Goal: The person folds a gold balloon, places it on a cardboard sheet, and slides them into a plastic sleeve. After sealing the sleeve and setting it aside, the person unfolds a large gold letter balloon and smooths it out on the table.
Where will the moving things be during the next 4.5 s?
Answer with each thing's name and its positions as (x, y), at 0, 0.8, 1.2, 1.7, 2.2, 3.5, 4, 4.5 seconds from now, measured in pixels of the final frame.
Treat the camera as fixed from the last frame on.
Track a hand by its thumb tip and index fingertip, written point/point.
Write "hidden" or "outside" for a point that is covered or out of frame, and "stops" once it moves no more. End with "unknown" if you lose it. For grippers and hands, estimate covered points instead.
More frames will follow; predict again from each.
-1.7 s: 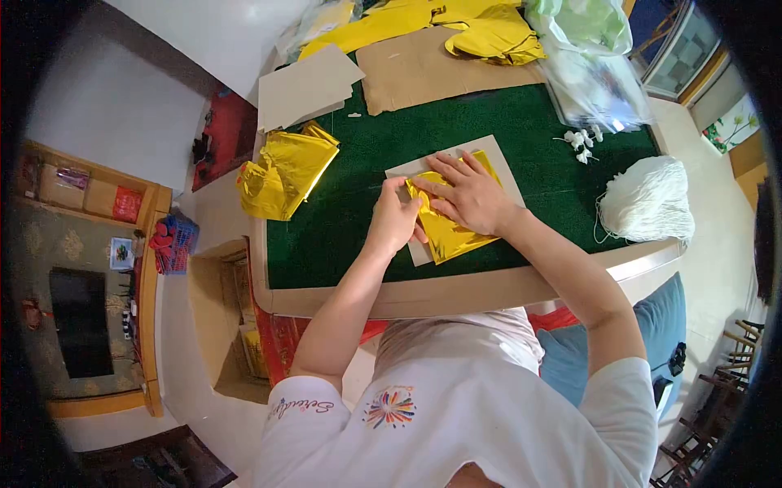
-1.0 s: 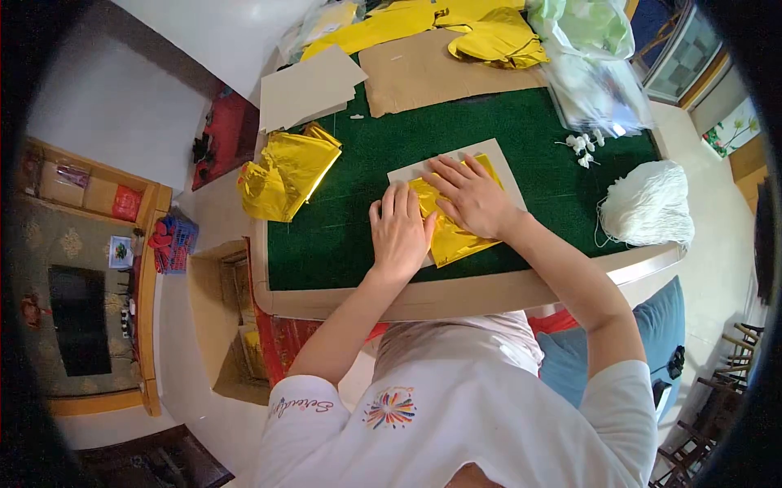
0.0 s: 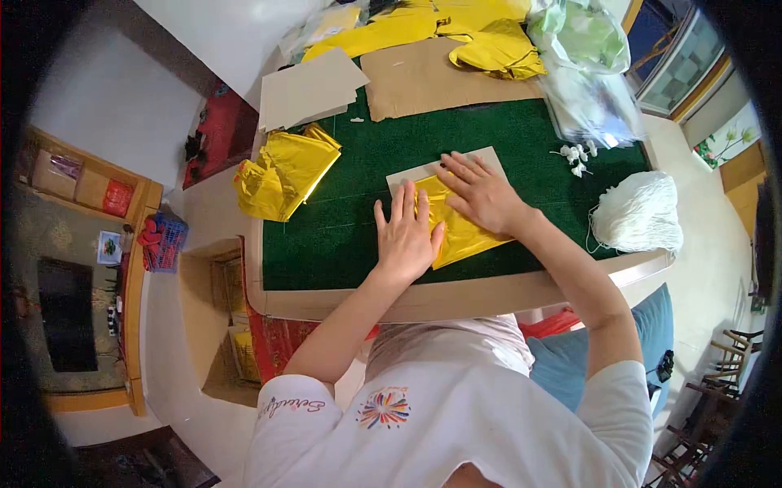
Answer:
clear plastic sleeve: hidden hidden hidden hidden (588, 98) (420, 90) (428, 121) (415, 115)
left hand: (439, 225)/(420, 191) (449, 234)/(417, 182) (453, 244)/(416, 183) (454, 245)/(415, 182) unknown

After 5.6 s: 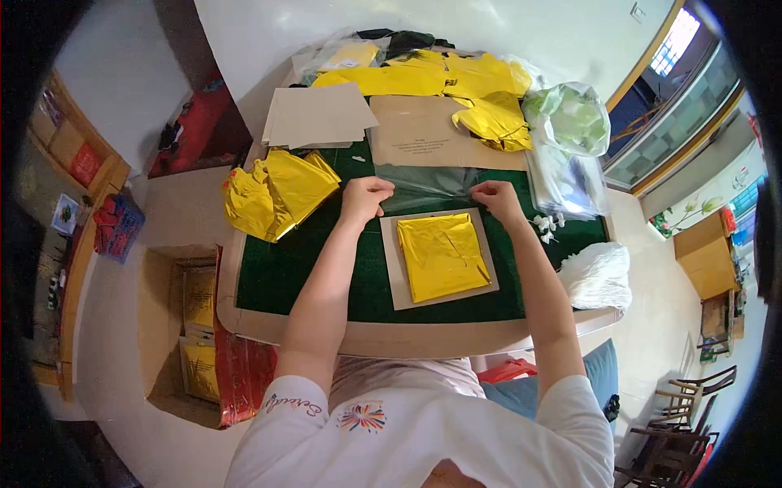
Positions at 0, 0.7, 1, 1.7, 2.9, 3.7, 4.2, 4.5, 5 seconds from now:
cardboard backing sheet: (439, 257) (439, 257) (439, 257) (434, 269) (439, 263) (449, 267) (446, 268) (442, 271) (446, 276)
clear plastic sleeve: (424, 168) (432, 167) (430, 168) (428, 181) (438, 187) (422, 186) (427, 186) (431, 195) (433, 198)
left hand: (389, 193)/(392, 187) (393, 192)/(388, 177) (390, 198)/(381, 175) (379, 219)/(368, 199) (383, 218)/(392, 207) (384, 231)/(390, 214) (396, 220)/(395, 215) (404, 224)/(400, 220) (406, 233)/(404, 229)
right hand: (472, 195)/(472, 193) (482, 197)/(484, 194) (481, 204)/(482, 201) (481, 221)/(483, 213) (493, 246)/(496, 249) (501, 252)/(504, 254) (498, 248)/(501, 252) (490, 246)/(493, 247) (496, 239)/(502, 227)

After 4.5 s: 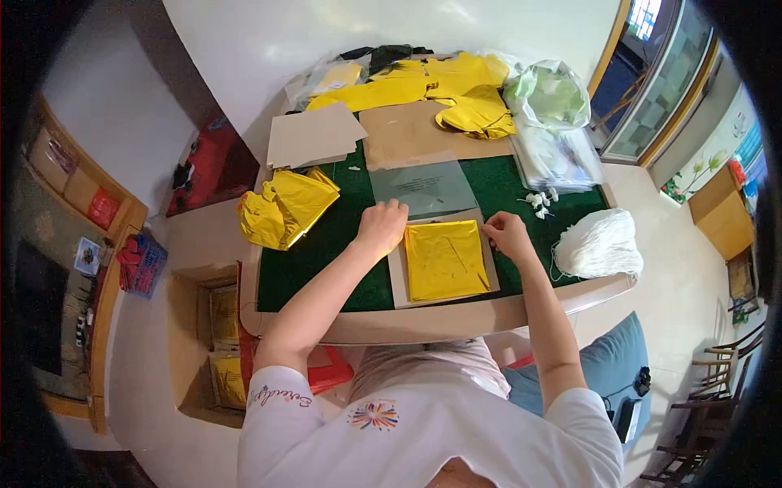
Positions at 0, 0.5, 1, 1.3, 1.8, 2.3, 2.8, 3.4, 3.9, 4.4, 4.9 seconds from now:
left hand: (399, 218)/(395, 216) (399, 225)/(397, 222) (392, 243)/(393, 235) (396, 234)/(397, 228) (398, 247)/(394, 247) (398, 230)/(396, 233) (388, 235)/(387, 234) (403, 231)/(404, 242) (402, 232)/(400, 243) (404, 234)/(404, 243) (399, 241)/(397, 236)
right hand: (484, 228)/(488, 229) (487, 220)/(491, 208) (431, 256)/(422, 232) (429, 256)/(420, 233) (429, 257)/(417, 235) stops

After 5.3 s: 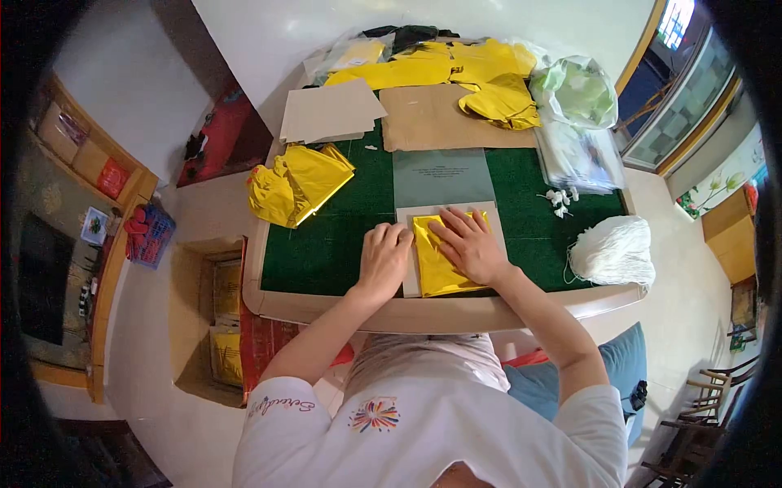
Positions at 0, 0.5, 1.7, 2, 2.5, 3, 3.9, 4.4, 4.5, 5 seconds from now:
left hand: (405, 248)/(409, 230) (401, 249)/(410, 237) (424, 255)/(418, 232) stops
right hand: (443, 246)/(435, 223) (440, 249)/(429, 228) (441, 249)/(433, 224) (442, 249)/(437, 221) (446, 246)/(442, 218) (497, 209)/(500, 201) (501, 208)/(503, 203) (490, 211)/(493, 203) (490, 210)/(492, 202) (482, 208)/(485, 203)

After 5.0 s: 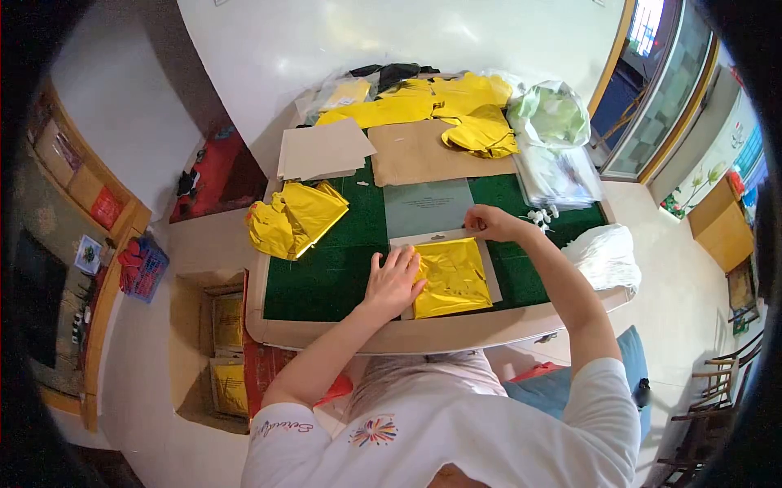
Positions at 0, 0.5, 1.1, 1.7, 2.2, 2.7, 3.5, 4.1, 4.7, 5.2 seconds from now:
left hand: (420, 282)/(415, 256) (422, 281)/(416, 256) (421, 281)/(416, 256) (421, 282)/(416, 255) (423, 280)/(416, 255) (422, 280)/(415, 255) (423, 282)/(416, 257) (422, 282)/(418, 256) (420, 282)/(416, 252) (393, 236)/(392, 240)
right hand: (468, 233)/(470, 228) (468, 229)/(464, 219) (462, 231)/(456, 218) (440, 236)/(437, 222) (443, 243)/(443, 237) (425, 246)/(424, 238) (467, 245)/(468, 237) (486, 238)/(487, 232) (484, 238)/(490, 247) (483, 236)/(487, 246)

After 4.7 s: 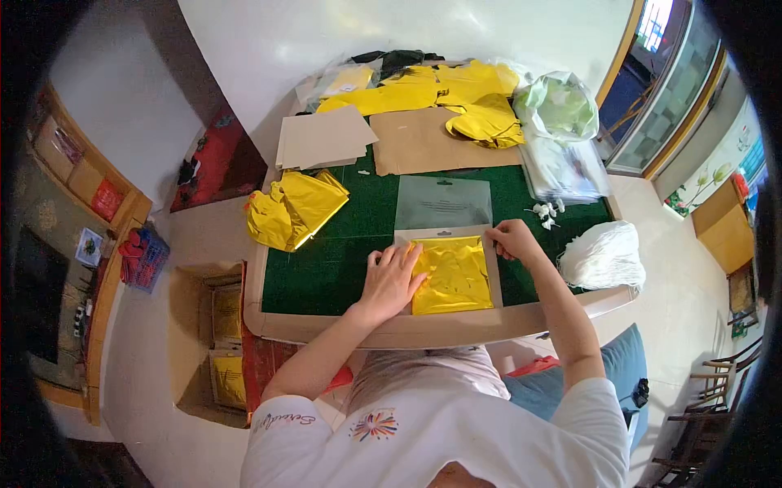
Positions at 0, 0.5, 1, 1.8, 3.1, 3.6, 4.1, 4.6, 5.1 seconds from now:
folded gold foil balloon: (450, 273) (444, 273) (444, 273) (442, 246) (440, 236) (438, 236) (436, 227) (429, 219) (423, 220)
cardboard backing sheet: (447, 270) (447, 270) (447, 270) (442, 246) (439, 236) (438, 238) (434, 227) (430, 219) (421, 220)
clear plastic sleeve: (444, 207) (441, 206) (441, 244) (442, 240) (438, 232) (437, 233) (434, 224) (429, 217) (421, 218)
left hand: (422, 276)/(418, 245) (394, 228)/(393, 231) (395, 263)/(394, 268) (399, 275)/(389, 263) (408, 281)/(401, 265) (466, 270)/(465, 251) (465, 262)/(464, 245) (455, 297)/(451, 269) (461, 299)/(456, 266)
right hand: (488, 231)/(494, 241) (487, 229)/(491, 240) (489, 254)/(494, 264) (491, 263)/(498, 241) (491, 268)/(497, 247) (490, 268)/(495, 250) (490, 272)/(492, 252) (471, 275)/(464, 257) (457, 280)/(453, 254)

